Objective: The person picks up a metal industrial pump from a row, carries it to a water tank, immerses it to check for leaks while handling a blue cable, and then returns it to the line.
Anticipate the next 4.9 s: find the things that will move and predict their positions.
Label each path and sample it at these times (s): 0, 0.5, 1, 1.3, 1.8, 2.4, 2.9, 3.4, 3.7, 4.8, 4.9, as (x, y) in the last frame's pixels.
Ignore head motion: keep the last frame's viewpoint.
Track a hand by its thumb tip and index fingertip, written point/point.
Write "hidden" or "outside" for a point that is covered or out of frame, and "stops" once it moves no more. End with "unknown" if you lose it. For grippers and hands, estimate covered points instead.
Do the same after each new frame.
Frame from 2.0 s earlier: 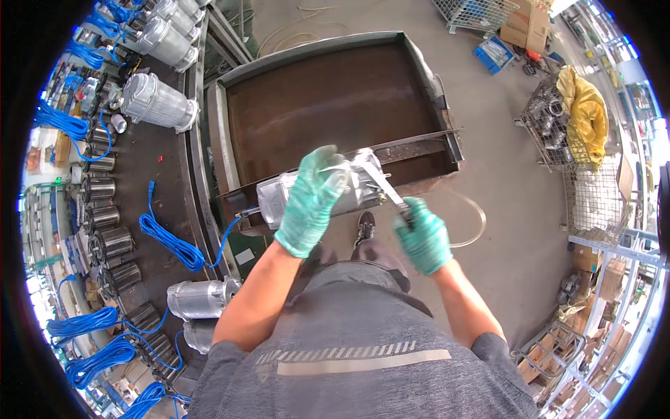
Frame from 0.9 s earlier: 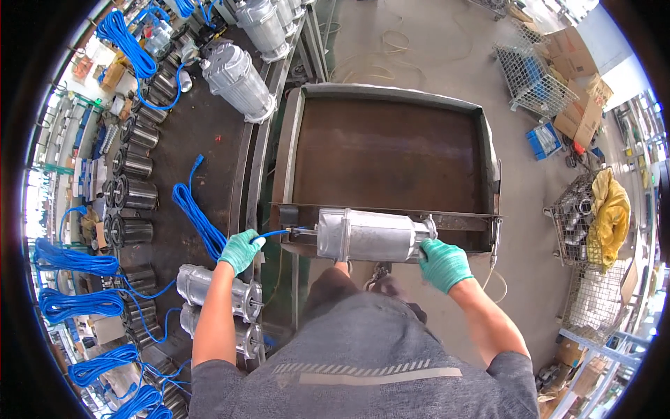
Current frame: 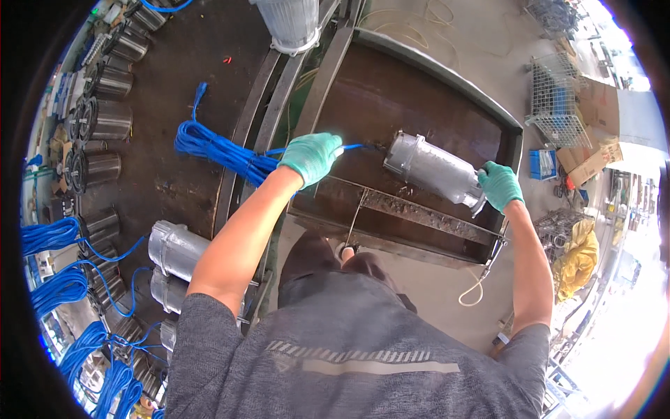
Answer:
silver metal pump: (434, 171) (411, 161) (402, 156) stops
coiled blue power cable: (225, 153) (238, 147) (259, 151) (267, 152) (269, 155) (280, 158) (291, 154) stops
small metal air valve fitting: (377, 148) (368, 143) (361, 140) stops
left hand: (339, 149)/(332, 149) (342, 141)/(335, 141) (337, 143)/(327, 147) (335, 142)/(325, 145) (334, 140)/(323, 144) (332, 139)/(321, 143) (328, 138)/(315, 141) unknown
right hand: (481, 170)/(485, 173) (449, 168)/(460, 162) (446, 175)/(449, 170) (449, 175)/(452, 170) (458, 178)/(462, 173) (496, 197)/(491, 205) (491, 198)/(487, 206) stops

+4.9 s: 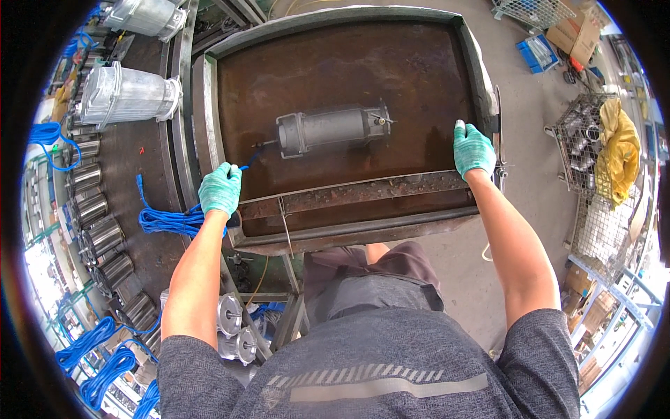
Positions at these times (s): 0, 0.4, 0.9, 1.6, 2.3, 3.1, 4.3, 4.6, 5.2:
left hand: (234, 165)/(230, 172) (235, 166)/(230, 173) (234, 165)/(230, 172) (234, 165)/(230, 174) (234, 164)/(230, 173) (234, 165)/(230, 173) (235, 159)/(235, 160) stops

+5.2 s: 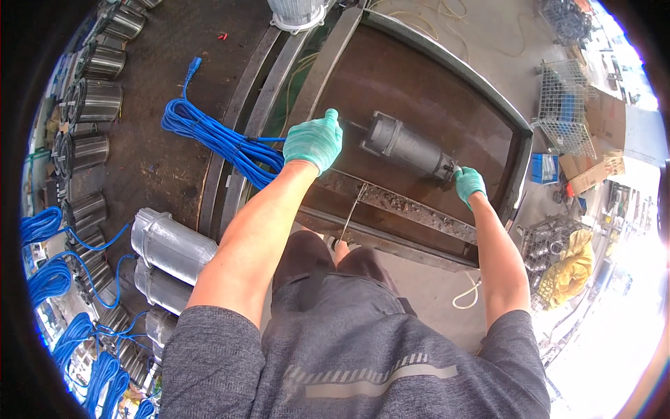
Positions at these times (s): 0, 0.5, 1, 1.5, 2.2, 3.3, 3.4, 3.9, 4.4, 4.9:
silver metal pump: (408, 148) (427, 158) (462, 190) (498, 221) (408, 239) (396, 238) stops
coiled blue power cable: (220, 140) (221, 138) (219, 138) (213, 142) (214, 180) (205, 180) stops
small metal air valve fitting: hidden hidden (393, 165) (419, 178) (323, 221) (313, 200) (322, 197) (312, 191) (316, 197) (316, 204)
left hand: (335, 124)/(330, 117) (338, 118)/(332, 113) (349, 122)/(336, 125) (339, 121)/(327, 114) (205, 175)/(202, 164) (303, 206)/(287, 176) (319, 207)/(310, 181) (316, 175)/(305, 189) (311, 193)/(314, 181) (304, 212)/(310, 191)
right hand: (456, 166)/(458, 175) (478, 167)/(480, 173) (514, 188)/(521, 186) (572, 229)/(570, 230) (481, 257)/(479, 248) (453, 252)/(462, 244) (455, 248)/(460, 246) (452, 246)/(453, 242) (452, 248)/(453, 242) (455, 245)/(457, 238)

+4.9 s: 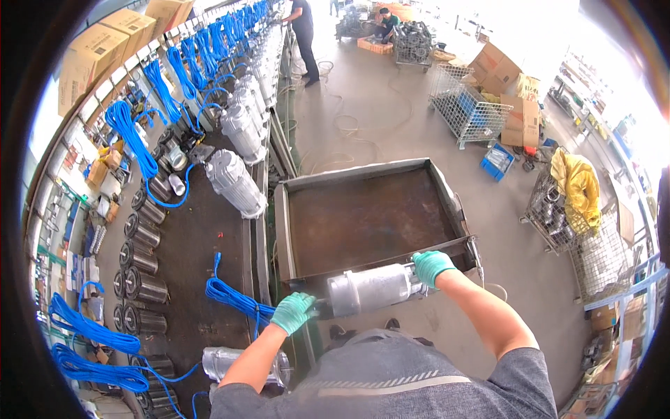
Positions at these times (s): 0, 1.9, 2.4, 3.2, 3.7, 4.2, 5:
small metal air valve fitting: (317, 302) (297, 287) stops
left hand: (316, 312)/(313, 299) (292, 286)/(298, 298) (345, 308)/(329, 285) stops
right hand: (419, 267)/(420, 263) (418, 263)/(423, 258) (425, 270)/(419, 265) (425, 266)/(430, 257) (427, 261)/(420, 258) (418, 257)/(423, 250) (421, 261)/(418, 253)

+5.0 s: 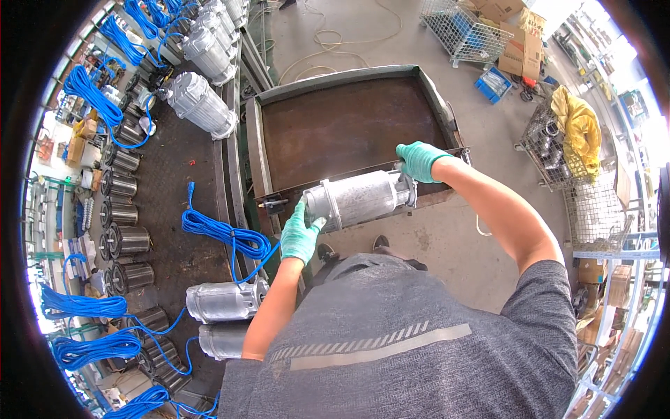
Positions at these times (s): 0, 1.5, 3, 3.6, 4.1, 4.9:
silver metal pump: (358, 198) (364, 199) (243, 239) (230, 245) (223, 243) (227, 240)
coiled blue power cable: (227, 233) (223, 234) (87, 266) (98, 279) (88, 265) (57, 267)
right hand: (409, 169)/(405, 160) (470, 180)/(476, 180) (280, 219)/(283, 220) (250, 238)/(258, 233) (250, 231)/(254, 232) (257, 226)/(262, 229)

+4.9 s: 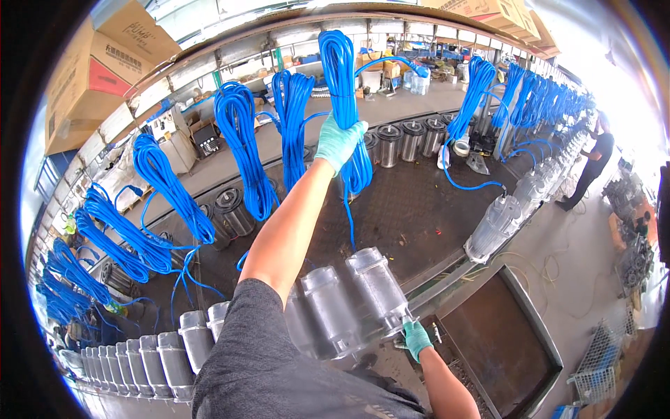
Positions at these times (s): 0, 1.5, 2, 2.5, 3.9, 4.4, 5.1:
coiled blue power cable: (344, 113) (386, 153) hidden hidden hidden hidden hidden
rectangular metal water tank: (497, 351) (497, 351) (492, 366) (496, 374) (472, 352) (475, 359) (477, 362)
left hand: (362, 125)/(356, 121) (464, 280)/(465, 268) (457, 315)/(451, 311) (448, 282)/(441, 277) (447, 291)/(441, 283) (448, 295)/(439, 292) (448, 298)/(438, 296)
right hand: (404, 318)/(400, 320) outside (512, 405)/(509, 405) (509, 386)/(510, 385) outside outside outside

